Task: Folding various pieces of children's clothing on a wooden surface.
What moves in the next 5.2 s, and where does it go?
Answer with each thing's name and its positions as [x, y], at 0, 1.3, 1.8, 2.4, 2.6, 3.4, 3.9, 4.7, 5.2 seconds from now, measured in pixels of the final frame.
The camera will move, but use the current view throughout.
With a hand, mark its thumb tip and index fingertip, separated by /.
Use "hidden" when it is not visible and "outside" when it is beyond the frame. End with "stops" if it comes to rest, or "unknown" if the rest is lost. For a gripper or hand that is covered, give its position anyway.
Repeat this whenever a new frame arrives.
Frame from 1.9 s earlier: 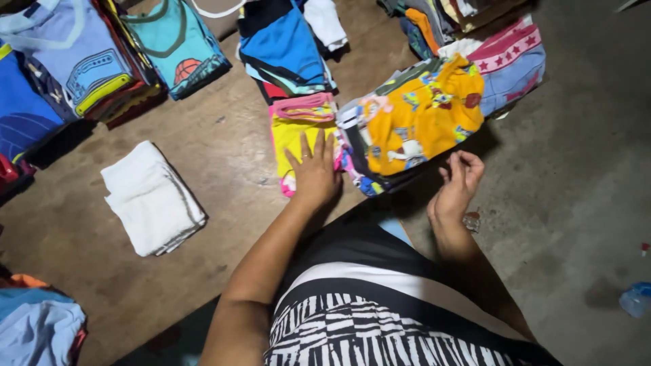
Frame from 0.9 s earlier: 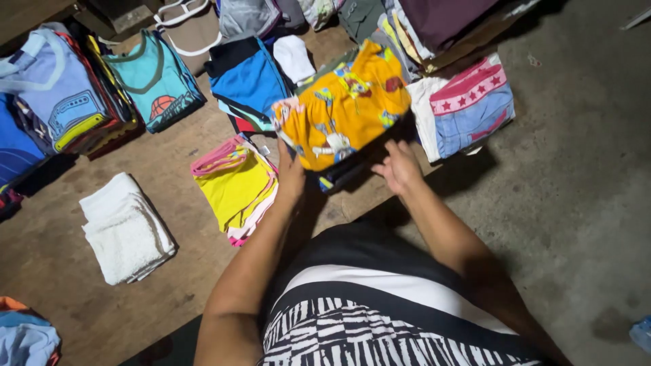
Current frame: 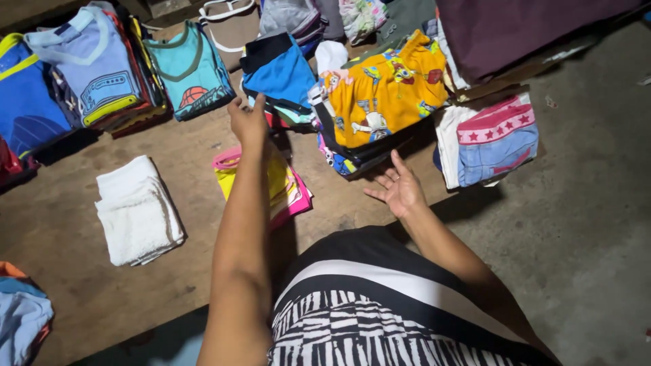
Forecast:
folded white towels: [138, 211] [138, 211] [145, 210] [179, 218] [247, 215] [409, 189] [391, 194] stops
blue and black folded clothes stack: [279, 81] [260, 90] [253, 127] stops
left hand: [268, 95]/[244, 94] [314, 135]/[310, 107] [166, 227]/[147, 216] [175, 239]/[175, 214] [233, 234]/[235, 201] [383, 181]/[390, 161] [310, 199]/[307, 193] [10, 355]/outside outside
right hand: [396, 154]/[391, 155] [394, 154]/[380, 158] [220, 204]/[218, 197] [200, 228]/[183, 201] [275, 226]/[260, 191] [409, 213]/[417, 211] [323, 214]/[324, 207] [64, 310]/[58, 304] outside

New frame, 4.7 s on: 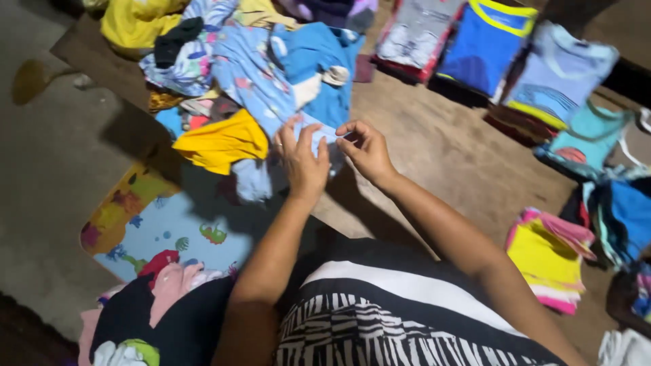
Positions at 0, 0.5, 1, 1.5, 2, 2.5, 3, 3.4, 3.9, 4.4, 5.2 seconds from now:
blue cartoon-print tank top: [254, 81] [284, 96] [460, 165] [489, 155] [466, 146] [443, 162] [476, 201] [496, 215] [498, 225] [494, 221] [502, 226]
left hand: [323, 140]/[319, 127] [341, 158]/[337, 138] [430, 138]/[432, 132] [435, 114]/[446, 106] [424, 91]/[420, 84] [423, 165]/[430, 159] [466, 203]/[474, 190] [486, 218]/[495, 209] [489, 224]/[487, 221] [487, 204]/[487, 204] [491, 181]/[498, 182]
right hand: [340, 145]/[341, 138] [333, 152]/[340, 114] [459, 174]/[465, 161] [557, 172]/[548, 161] [536, 152]/[530, 145] [436, 168]/[436, 169] [463, 213]/[466, 210] [480, 228]/[484, 223] [500, 236]/[495, 234] [502, 233]/[514, 224] [530, 243]/[559, 229]

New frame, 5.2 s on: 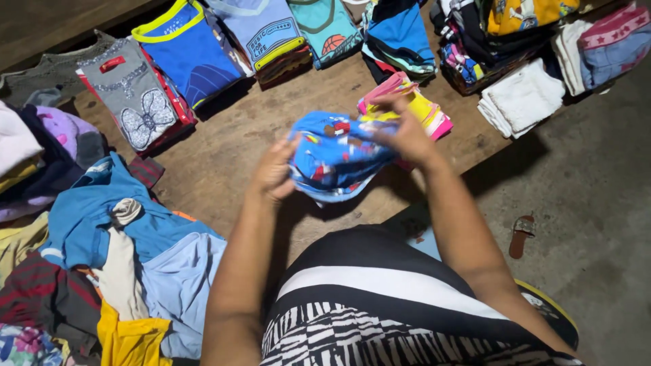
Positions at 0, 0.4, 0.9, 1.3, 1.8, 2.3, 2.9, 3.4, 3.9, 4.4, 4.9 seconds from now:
blue cartoon-print tank top: [338, 155] [345, 164] [342, 180] [301, 148] [295, 135] [293, 145] [285, 133] [284, 130] [250, 141] [280, 140] [284, 122]
left hand: [299, 135]/[309, 125] [311, 175]/[316, 153] [329, 208]/[340, 197] [267, 170]/[269, 168] [264, 164]/[263, 167] [277, 181]/[266, 165] [200, 138]/[210, 127] [197, 145]/[197, 137] [189, 131]/[166, 103] [194, 148]/[193, 143] [178, 140]/[177, 126]
right hand: [372, 135]/[375, 104] [382, 127]/[364, 132] [383, 113]/[368, 118] [356, 159]/[355, 144] [348, 131]/[342, 118] [340, 147]/[352, 133] [360, 106]/[365, 101] [360, 81]/[364, 82] [314, 152]/[312, 137] [369, 99]/[366, 92] [380, 75]/[369, 74]

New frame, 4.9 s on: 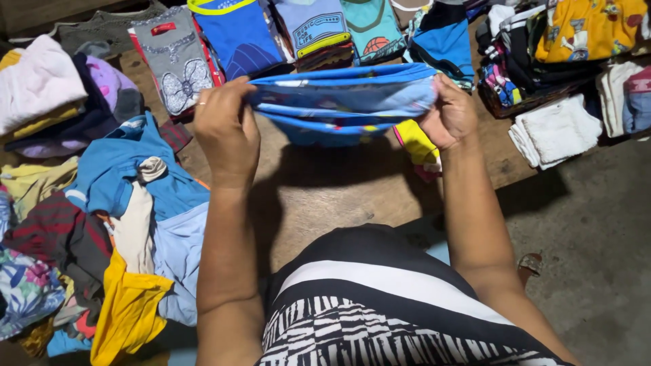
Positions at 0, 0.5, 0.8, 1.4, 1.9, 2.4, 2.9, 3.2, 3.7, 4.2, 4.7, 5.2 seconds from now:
blue cartoon-print tank top: [341, 105] [335, 123] [330, 121] [372, 139] [359, 127] [345, 116] [339, 124] [342, 124] [342, 118] [363, 121] [349, 125] [383, 129]
left hand: [245, 103]/[248, 89] [236, 105]/[236, 94] [238, 108]/[243, 98] [363, 132]/[361, 110] [362, 131]/[362, 102] [245, 120]/[247, 99] [268, 130]/[266, 123] [272, 129]/[272, 126] [268, 143]/[271, 120] [287, 179]/[296, 181] [287, 163]/[292, 151] [344, 213]/[325, 190]
right hand: [436, 77]/[426, 74] [434, 88]/[437, 84] [426, 95]/[438, 89] [384, 122]/[396, 108] [376, 119]/[378, 113] [465, 71]/[463, 67] [451, 65]/[455, 57] [444, 66]/[449, 55] [440, 62]/[444, 53] [455, 46]/[461, 42] stops

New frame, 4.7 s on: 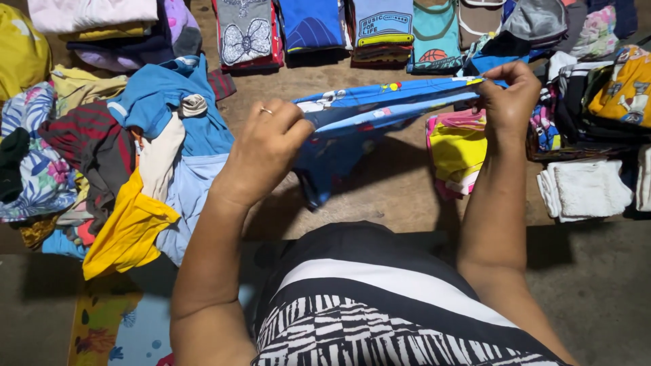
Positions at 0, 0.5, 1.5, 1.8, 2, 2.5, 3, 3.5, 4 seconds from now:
blue cartoon-print tank top: [366, 122] [397, 134] [463, 139] [403, 128] [331, 131] [289, 129] [298, 128] [320, 147] [323, 140]
left hand: [299, 138]/[308, 127] [342, 198]/[330, 171] [388, 247]/[376, 232] [324, 186]/[325, 186] [285, 183]/[287, 182] [271, 205]/[268, 190] [260, 196]/[262, 182] [261, 194]/[263, 184] [264, 171]/[263, 162]
right hand: [482, 81]/[490, 76] [483, 78]/[492, 75] [545, 55]/[554, 45] unknown

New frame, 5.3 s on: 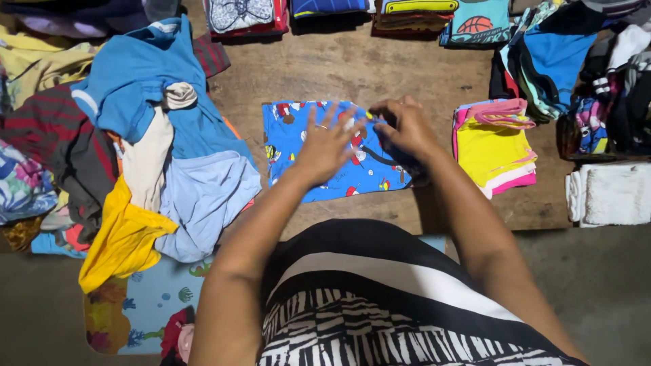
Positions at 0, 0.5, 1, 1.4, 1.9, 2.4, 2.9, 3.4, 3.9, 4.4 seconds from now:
blue cartoon-print tank top: [341, 153] [358, 153] [352, 150] [351, 160] [336, 168] [336, 176] [332, 180] [335, 178] [333, 178] [330, 175]
left hand: [354, 151]/[361, 121] [376, 165]/[383, 135] [303, 105]/[306, 91] [302, 161]/[304, 154] [285, 169]/[287, 161] [305, 197]/[311, 186] [345, 177]/[343, 173] [339, 171]/[336, 166] [340, 177]/[336, 175] [340, 189]/[355, 168]
right hand: [377, 127]/[376, 110] [431, 137]/[442, 133] [403, 124]/[402, 117] [410, 136]/[414, 128] [370, 150]/[364, 136] [409, 167]/[401, 153] [395, 165]/[392, 159] [347, 181]/[351, 172] [355, 196]/[358, 187] [398, 150]/[410, 144]

